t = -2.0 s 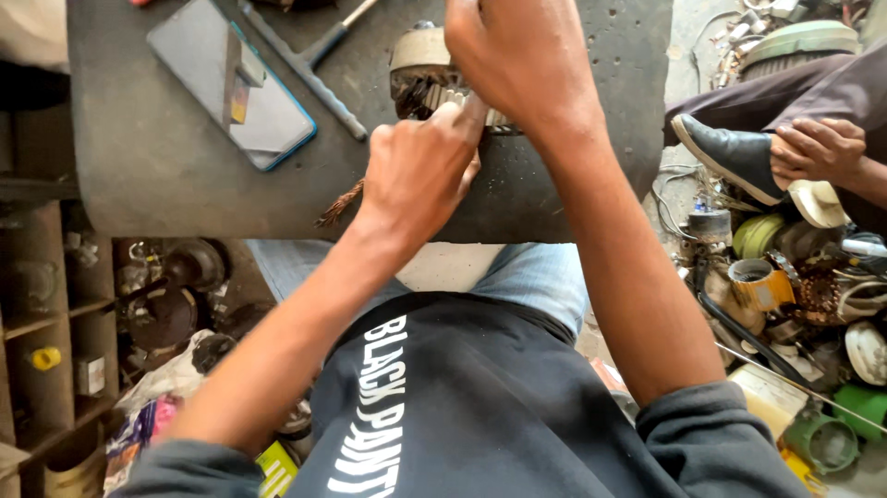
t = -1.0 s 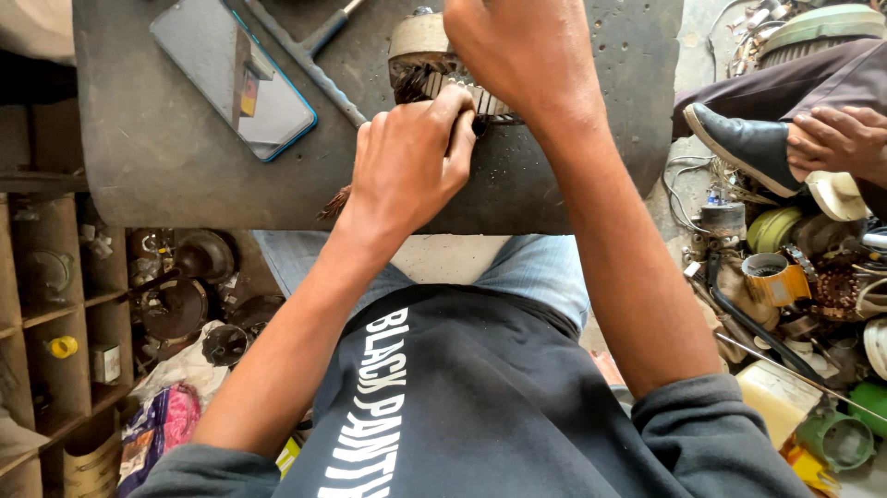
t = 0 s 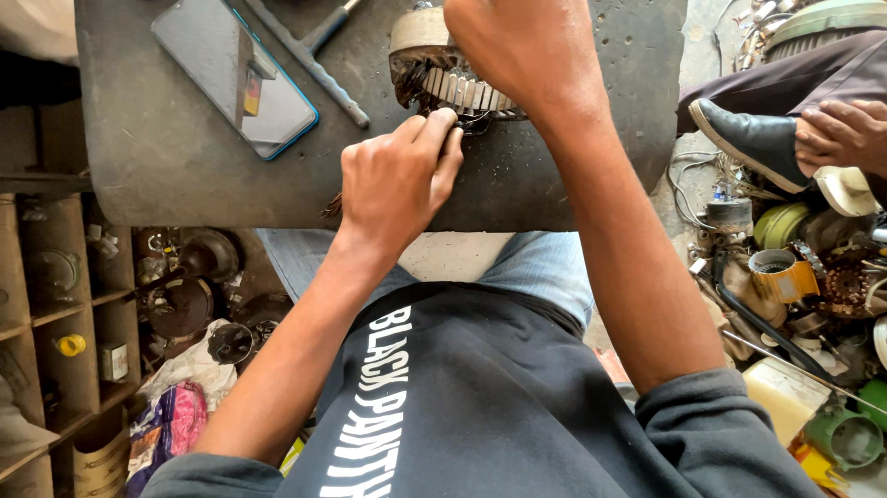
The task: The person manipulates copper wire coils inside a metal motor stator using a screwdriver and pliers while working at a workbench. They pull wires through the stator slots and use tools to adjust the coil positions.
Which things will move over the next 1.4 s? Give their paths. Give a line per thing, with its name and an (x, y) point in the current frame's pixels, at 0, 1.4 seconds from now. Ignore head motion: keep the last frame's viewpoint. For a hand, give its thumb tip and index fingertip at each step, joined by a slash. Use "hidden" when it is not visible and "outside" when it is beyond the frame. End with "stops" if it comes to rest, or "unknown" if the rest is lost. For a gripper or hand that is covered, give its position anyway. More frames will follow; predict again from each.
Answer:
left hand: (459, 132)/(449, 119) (477, 106)/(463, 106)

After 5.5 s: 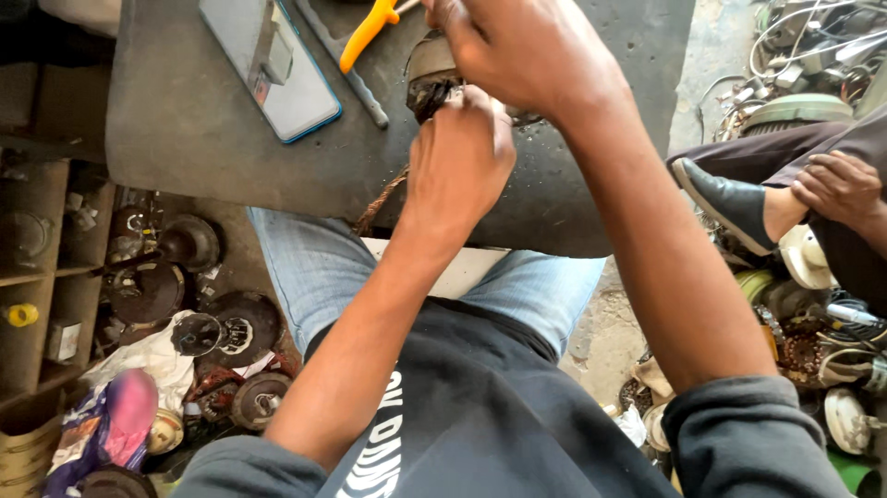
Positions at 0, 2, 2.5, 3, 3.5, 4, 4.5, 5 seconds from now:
round metal motor stator: (457, 76) hidden (483, 74) (483, 74) (483, 74) (479, 72) stops
twisted copper wire bundle: (385, 196) (385, 196) (413, 154) (419, 161) (432, 172) (411, 176) (385, 181) (385, 181)
left hand: (493, 116)/(479, 109) (418, 231)/(436, 233) (355, 170)/(378, 139) (402, 194)/(396, 168) (393, 198)/(414, 231) (492, 149)/(484, 106) (505, 133)/(493, 119) (514, 133)/(489, 125)

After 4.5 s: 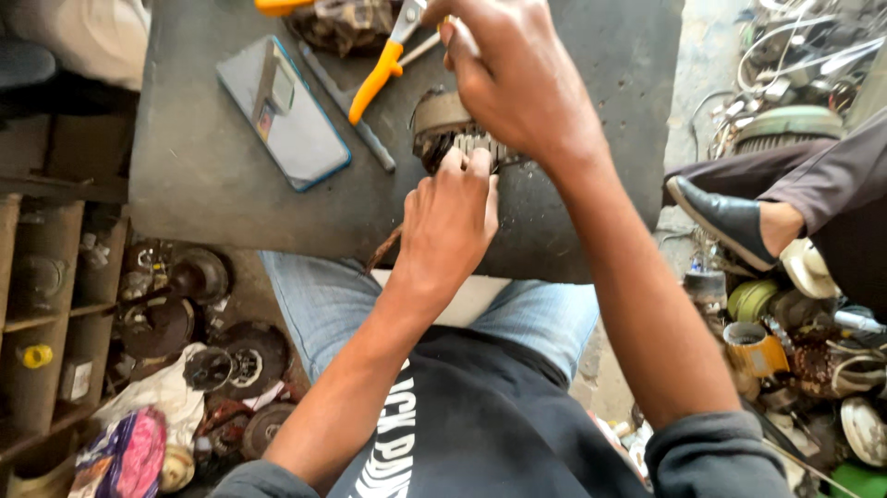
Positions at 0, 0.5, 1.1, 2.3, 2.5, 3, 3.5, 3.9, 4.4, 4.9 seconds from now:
round metal motor stator: (463, 130) (464, 132) (454, 139) (473, 134) (470, 137) (463, 137) (456, 137) (468, 138) (478, 148) (478, 148)
twisted copper wire bundle: (388, 242) (388, 242) (388, 242) (411, 216) (401, 233) (393, 225) (394, 228) (404, 224) (391, 253) (391, 253)
yellow-handled screwdriver: (452, 28) (440, 27) (446, 45) (449, 28) (447, 30) (443, 34) (439, 37) (468, 6) (588, 117) (538, 235)
left hand: (494, 181)/(482, 169) (503, 180)/(479, 174) (486, 178)/(463, 190) (386, 243)/(402, 235) (407, 263)/(422, 250) (381, 286)/(364, 230) (382, 251)/(372, 227) (376, 248)/(396, 253) (323, 272)/(335, 269) (490, 209)/(480, 187)
right hand: (455, 28)/(442, 16) (448, 29)/(432, 9) (457, 54)/(445, 39) (460, 28)/(442, 7) (459, 24)/(441, 11) (453, 24)/(435, 11) (447, 40)/(427, 20) (473, 7)/outside (586, 130)/(600, 93) (531, 238)/(540, 215)

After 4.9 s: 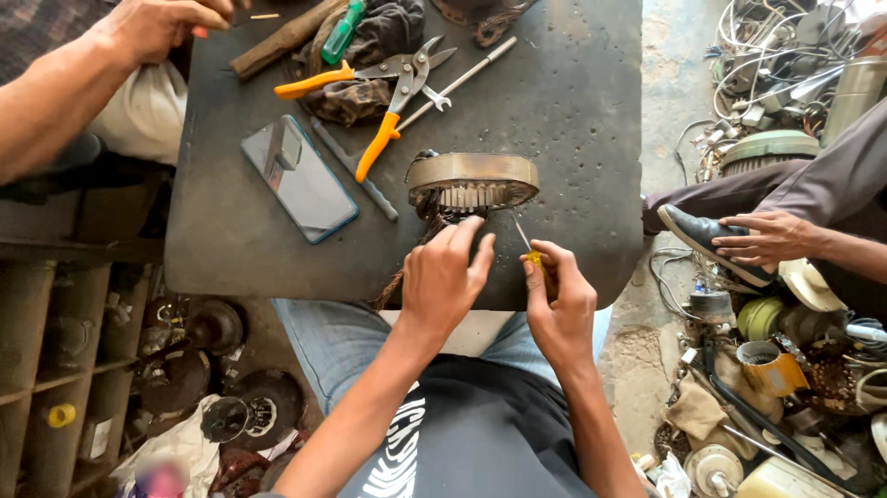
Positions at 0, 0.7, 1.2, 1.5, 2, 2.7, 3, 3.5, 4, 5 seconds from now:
yellow-handled screwdriver: (535, 260) (531, 256) (517, 254) (519, 252) (519, 243) (524, 249) (520, 250) (507, 250) (532, 257) (566, 137)
left hand: (489, 238)/(478, 219) (488, 230)/(478, 226) (490, 233)/(480, 224) (490, 234)/(481, 217) (488, 228)/(480, 220) (485, 223)/(473, 213) (485, 222)/(473, 214) (485, 221)/(475, 220) (493, 212)/(482, 215) (485, 228)/(474, 216)
right hand: (530, 263)/(536, 241) (520, 251)/(523, 232) (507, 252)/(512, 231) (508, 246)/(513, 229) (525, 249)/(515, 235) (514, 242)/(518, 227) (509, 242)/(514, 227) (521, 245)/(503, 242) (531, 254)/(524, 243) (558, 137)/(557, 120)

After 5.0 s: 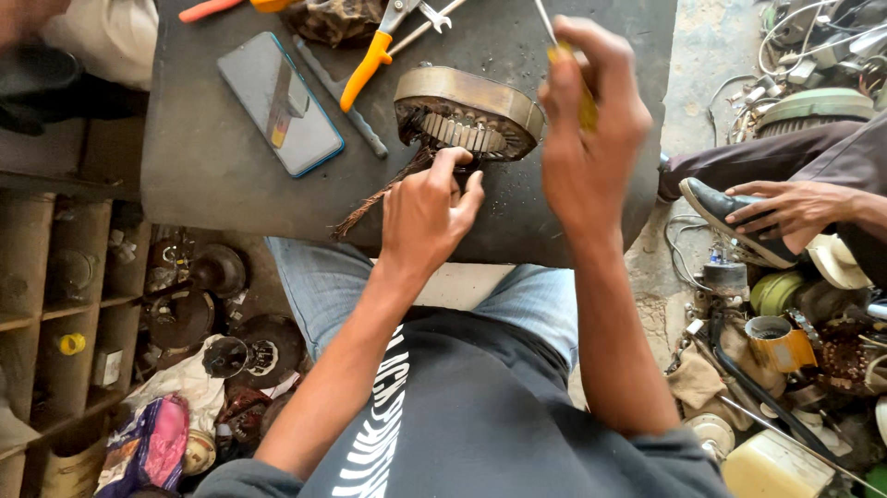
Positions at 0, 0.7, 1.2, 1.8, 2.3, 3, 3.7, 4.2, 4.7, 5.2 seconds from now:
round metal motor stator: (467, 116) (447, 104) (455, 95) (453, 90) (455, 90) (459, 91) (452, 90) (455, 83) (458, 91) (459, 92)
twisted copper wire bundle: (370, 202) (370, 202) (413, 159) (402, 189) (411, 189) (394, 172) (419, 185) (400, 179) (407, 172) (418, 180)
yellow-handled screwdriver: (568, 66) (504, 49) outside (509, 14) (516, 22) (525, 29) stops
left hand: (477, 177)/(466, 164) (484, 163)/(472, 161) (423, 183)/(415, 176) (377, 179)/(379, 187) (400, 231)/(417, 217) (362, 193)/(359, 188) (394, 232)/(417, 227) (415, 259)/(396, 208) (390, 202)/(381, 185) (400, 206)/(398, 238)
right hand: (557, 66)/(559, 46) outside outside outside outside outside outside outside outside outside

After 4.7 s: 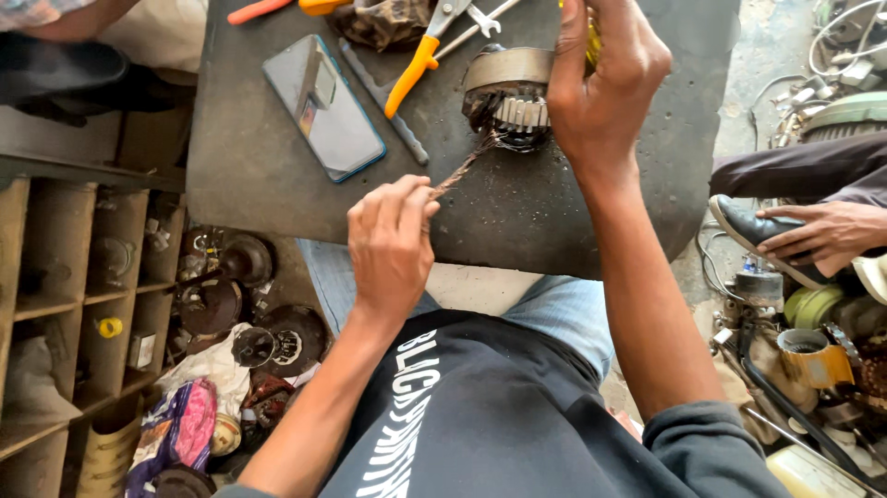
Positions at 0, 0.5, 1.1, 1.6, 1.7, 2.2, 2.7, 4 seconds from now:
twisted copper wire bundle: (456, 176) (467, 184) (464, 202) (490, 167) (492, 159) (483, 181) (450, 224) (450, 224)
yellow-handled screwdriver: (590, 35) (591, 34) (591, 36) (600, 39) (597, 38) (594, 41) (587, 23) (578, 195)
left hand: (434, 203)/(426, 186) (442, 207)/(439, 238) (419, 247)/(445, 254) (485, 193)/(468, 150) (476, 183)/(467, 156) (438, 199)/(443, 223) (367, 213)/(368, 213) (537, 156)/(522, 154)
right hand: (579, 1)/outside outside outside outside outside (586, 2)/outside (583, 10)/outside (569, 180)/(575, 165)

